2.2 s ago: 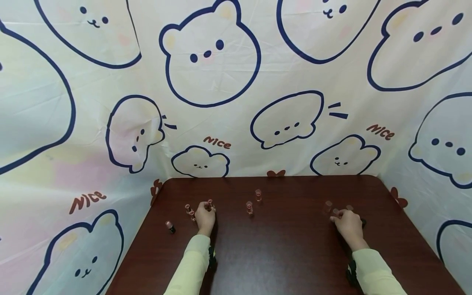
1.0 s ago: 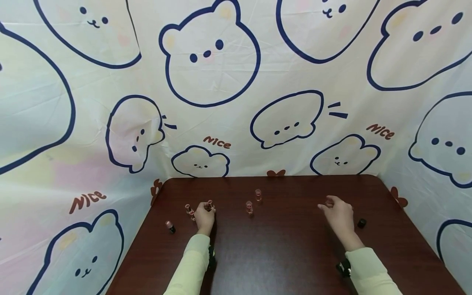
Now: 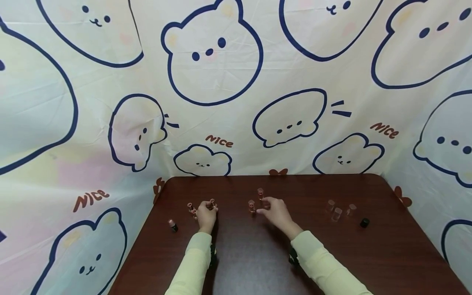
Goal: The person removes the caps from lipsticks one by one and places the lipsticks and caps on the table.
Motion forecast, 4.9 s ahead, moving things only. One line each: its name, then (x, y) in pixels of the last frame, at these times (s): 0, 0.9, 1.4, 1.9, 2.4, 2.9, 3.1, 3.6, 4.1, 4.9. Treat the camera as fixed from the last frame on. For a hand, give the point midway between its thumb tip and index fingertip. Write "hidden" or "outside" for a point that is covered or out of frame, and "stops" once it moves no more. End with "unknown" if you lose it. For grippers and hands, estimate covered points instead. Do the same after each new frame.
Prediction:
rose-gold lipstick tube: (252, 211) hidden hidden (257, 205) (258, 201) (263, 193) (262, 192) (264, 188) (264, 185) (264, 182)
clear pink lipstick cap: (251, 204) (251, 204) (253, 203) (256, 199) (263, 196) (269, 188) (271, 186) (274, 182) (274, 180) (277, 179)
left hand: (210, 206) (210, 206) (210, 206) (210, 204) (209, 198) (211, 192) (215, 191) (228, 186) (244, 187) (256, 185)
right hand: (255, 205) (245, 208) (246, 208) (248, 204) (254, 198) (263, 191) (265, 188) (270, 183) stops

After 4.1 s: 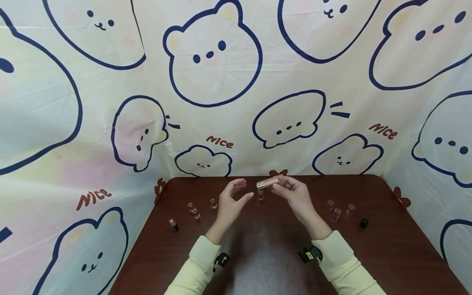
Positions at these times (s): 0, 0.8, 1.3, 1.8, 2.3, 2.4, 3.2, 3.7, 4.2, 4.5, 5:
rose-gold lipstick tube: (263, 184) (264, 181) (264, 182) (262, 182) (262, 183) (262, 184) (261, 185) (248, 181) (237, 185) (228, 189) (214, 192)
clear pink lipstick cap: (274, 180) (276, 179) (276, 179) (274, 180) (273, 182) (273, 181) (273, 182) (291, 180) (311, 182) (323, 185) (333, 190)
left hand: (244, 187) (255, 184) (257, 183) (256, 184) (256, 184) (256, 185) (253, 185) (238, 183) (227, 188) (219, 192) (206, 193)
right hand: (269, 182) (269, 180) (268, 181) (268, 181) (266, 182) (266, 182) (266, 183) (283, 180) (302, 182) (314, 185) (324, 190)

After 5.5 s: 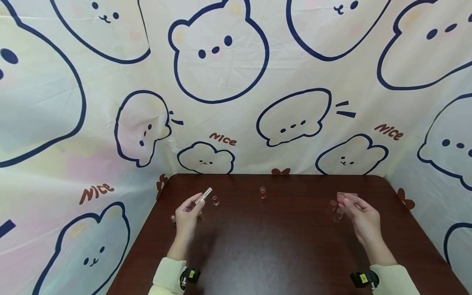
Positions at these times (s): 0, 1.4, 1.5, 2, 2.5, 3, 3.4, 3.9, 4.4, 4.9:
rose-gold lipstick tube: (204, 196) (188, 207) (188, 208) (188, 212) (188, 214) stops
clear pink lipstick cap: (347, 197) (362, 215) (361, 215) (356, 217) (354, 218) stops
left hand: (198, 197) (184, 210) (184, 211) (184, 214) (185, 217) stops
right hand: (338, 196) (352, 216) (352, 217) (350, 220) (349, 222) (347, 223) (347, 224) (347, 224) (347, 223) (351, 219)

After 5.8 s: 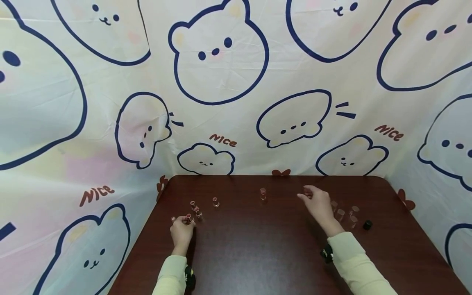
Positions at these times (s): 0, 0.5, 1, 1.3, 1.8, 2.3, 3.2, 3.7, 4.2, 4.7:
rose-gold lipstick tube: (263, 197) (263, 197) hidden hidden hidden hidden (270, 185) (274, 181) (280, 178) (281, 174)
clear pink lipstick cap: (263, 192) (263, 192) (263, 191) (264, 192) (264, 192) (265, 190) (276, 181) (282, 177) (289, 174) (292, 172)
left hand: (186, 221) (187, 222) (186, 222) (186, 222) (187, 221) (186, 221) (186, 214) (189, 206) (198, 198) (209, 191)
right hand: (297, 191) (267, 191) (258, 194) (255, 195) (257, 197) (258, 195) (269, 184) (277, 180) (285, 176) (286, 174)

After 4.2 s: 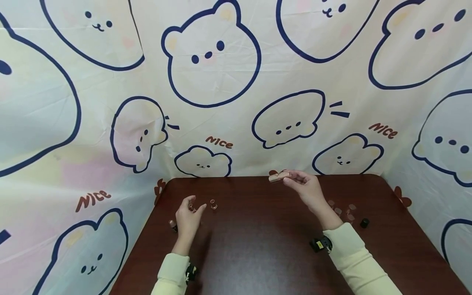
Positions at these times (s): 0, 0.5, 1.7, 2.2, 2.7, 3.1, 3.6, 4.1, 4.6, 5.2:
rose-gold lipstick tube: (275, 178) (276, 175) (271, 173) (267, 173) (265, 174) (264, 176) (263, 178) (263, 178) (246, 173) (240, 177)
clear pink lipstick cap: (284, 175) (287, 172) (283, 171) (280, 172) (277, 173) (275, 174) (275, 176) (275, 176) (291, 173) (300, 178)
left hand: (195, 200) (205, 193) (239, 181) (250, 178) (256, 175) (258, 176) (258, 178) (258, 178) (238, 174) (232, 179)
right hand: (280, 176) (281, 174) (275, 172) (272, 172) (269, 174) (268, 175) (266, 176) (267, 177) (284, 173) (293, 178)

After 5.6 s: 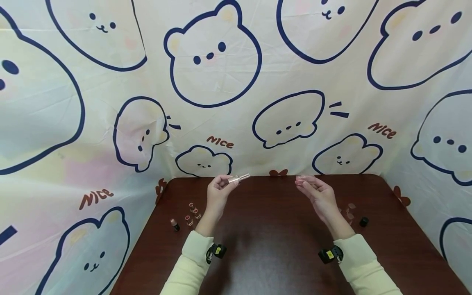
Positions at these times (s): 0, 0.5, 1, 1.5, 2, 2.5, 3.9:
rose-gold lipstick tube: (239, 179) (235, 182) (234, 186) (230, 191) (227, 195) (225, 200) (223, 212)
clear pink lipstick cap: (305, 179) (309, 182) (308, 186) (306, 196) (308, 201) (311, 204) (311, 214)
left hand: (231, 180) (229, 181) (227, 186) (224, 193) (222, 198) (222, 202) (221, 215)
right hand: (297, 179) (300, 183) (300, 186) (299, 197) (302, 202) (305, 206) (304, 218)

